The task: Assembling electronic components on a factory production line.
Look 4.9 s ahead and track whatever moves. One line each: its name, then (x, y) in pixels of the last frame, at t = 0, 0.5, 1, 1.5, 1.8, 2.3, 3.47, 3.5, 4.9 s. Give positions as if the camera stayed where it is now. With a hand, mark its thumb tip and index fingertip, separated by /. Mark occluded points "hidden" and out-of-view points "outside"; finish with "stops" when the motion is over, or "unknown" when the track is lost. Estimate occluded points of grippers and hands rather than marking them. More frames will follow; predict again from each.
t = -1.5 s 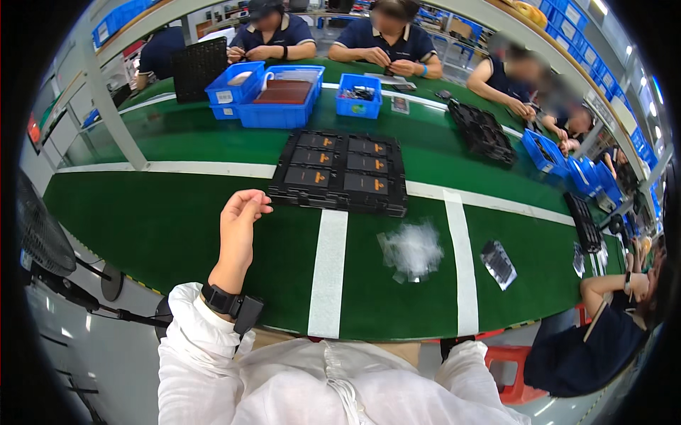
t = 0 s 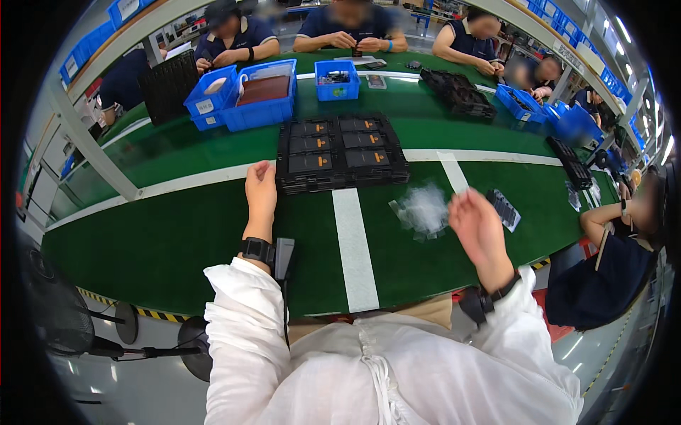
left hand: (271, 165)/(267, 162) (278, 168)/(272, 165) (274, 170)/(271, 168) (275, 170)/(274, 170) (275, 170)/(274, 170) (301, 164)/(294, 158) (427, 229)/(422, 201) (427, 228)/(422, 200) (436, 235)/(423, 186)
right hand: (472, 192)/(463, 201) (400, 217)/(433, 178) (420, 203)/(424, 180) (426, 200)/(423, 182) (424, 204)/(418, 186) (423, 208)/(415, 194) (439, 201)/(439, 167) (440, 199)/(437, 168) (440, 202)/(436, 174)

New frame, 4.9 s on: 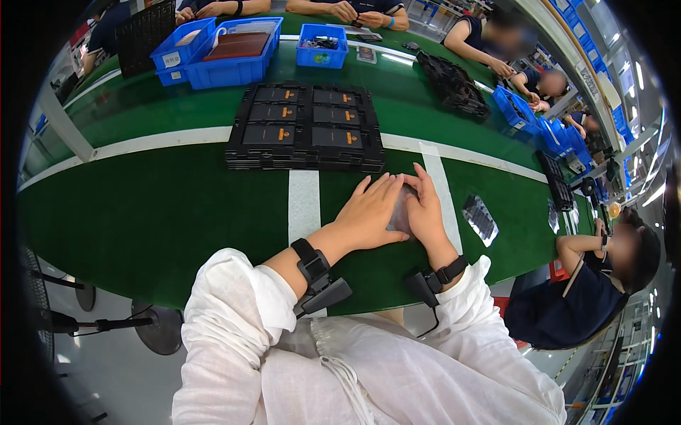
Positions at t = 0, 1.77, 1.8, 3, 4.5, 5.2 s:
pile of clear plastic films: (401, 210) (385, 210) (383, 211) (389, 203) (394, 187) (403, 194)
left hand: (402, 235)/(396, 177) (374, 241)/(375, 183) (369, 241)/(368, 182) (384, 226)/(376, 185) (315, 129)/(318, 135) (319, 134)/(318, 144)
right hand: (411, 197)/(412, 166) (418, 191)/(415, 173) (412, 194)/(410, 173) (390, 203)/(395, 175) (384, 182)/(393, 160) (392, 227)/(399, 163)

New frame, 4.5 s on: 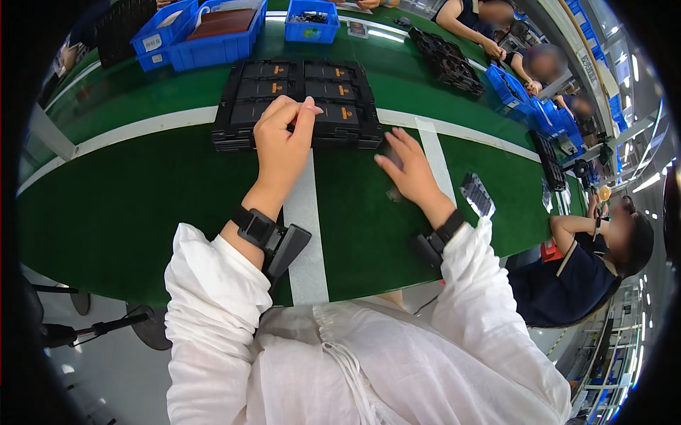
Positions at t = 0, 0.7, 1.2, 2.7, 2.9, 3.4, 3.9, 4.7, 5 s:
pile of clear plastic films: (392, 165) (400, 172) (405, 164) (408, 165) (411, 167) (402, 157) (409, 161) stops
left hand: (310, 104)/(313, 111) (315, 110)/(313, 121) (317, 111)/(315, 121) (310, 109)/(309, 119) (312, 112)/(311, 121) (309, 110)/(309, 119) (240, 81)/(240, 91) (229, 111)/(221, 104) (226, 121)/(215, 106)
right hand: (381, 159)/(390, 136) (391, 206)/(398, 140) (401, 183)/(401, 146) (402, 189)/(397, 144) (410, 194)/(399, 146) (399, 164)/(392, 140) (426, 139)/(418, 127) (282, 193)/(284, 206) (305, 154)/(292, 164)

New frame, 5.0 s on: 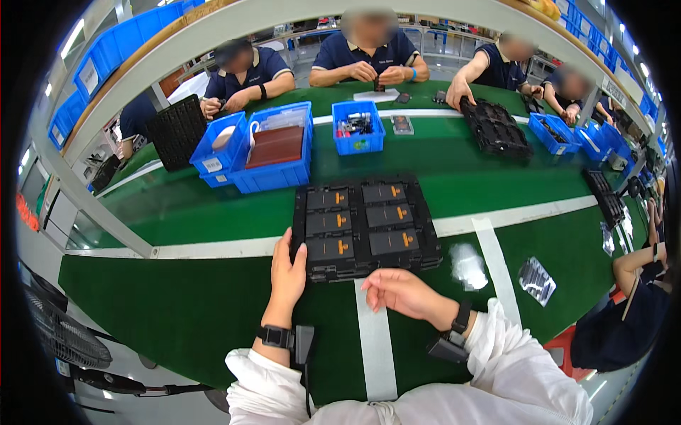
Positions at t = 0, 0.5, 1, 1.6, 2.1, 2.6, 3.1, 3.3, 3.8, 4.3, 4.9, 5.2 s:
left hand: (302, 247)/(289, 231) (301, 255)/(292, 237) (283, 245)/(273, 232) (400, 323)/(374, 320) (386, 316)/(359, 315) (397, 301)/(370, 321) (398, 298)/(380, 322) stops
right hand: (375, 279)/(366, 288) (373, 290)/(364, 299) (374, 283)/(365, 294) (381, 279)/(399, 287) (391, 316)/(416, 313) (385, 321)/(413, 328) (383, 312)/(414, 314) (384, 316)/(413, 318) stops

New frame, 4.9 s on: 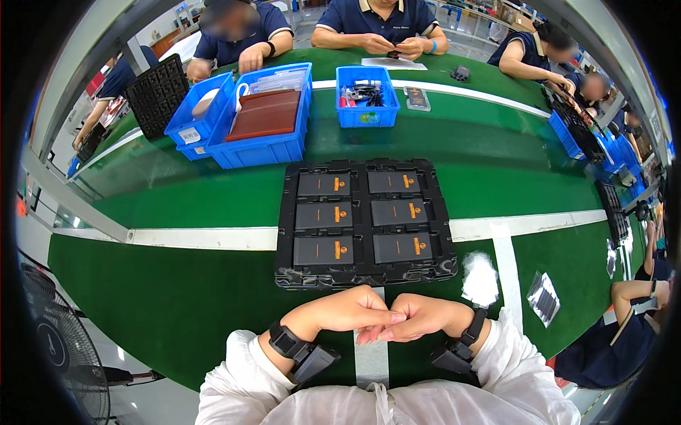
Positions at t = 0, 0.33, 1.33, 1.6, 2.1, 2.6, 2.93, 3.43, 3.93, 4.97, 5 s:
right hand: (381, 335)/(409, 342) (382, 336)/(411, 340) (382, 334)/(401, 345) (381, 334)/(402, 344) (383, 334)/(408, 342) (384, 334)/(401, 344) (384, 334)/(375, 345) (383, 333)/(377, 345) (381, 332)/(380, 346) (381, 332)/(400, 344) (382, 332)/(399, 344)

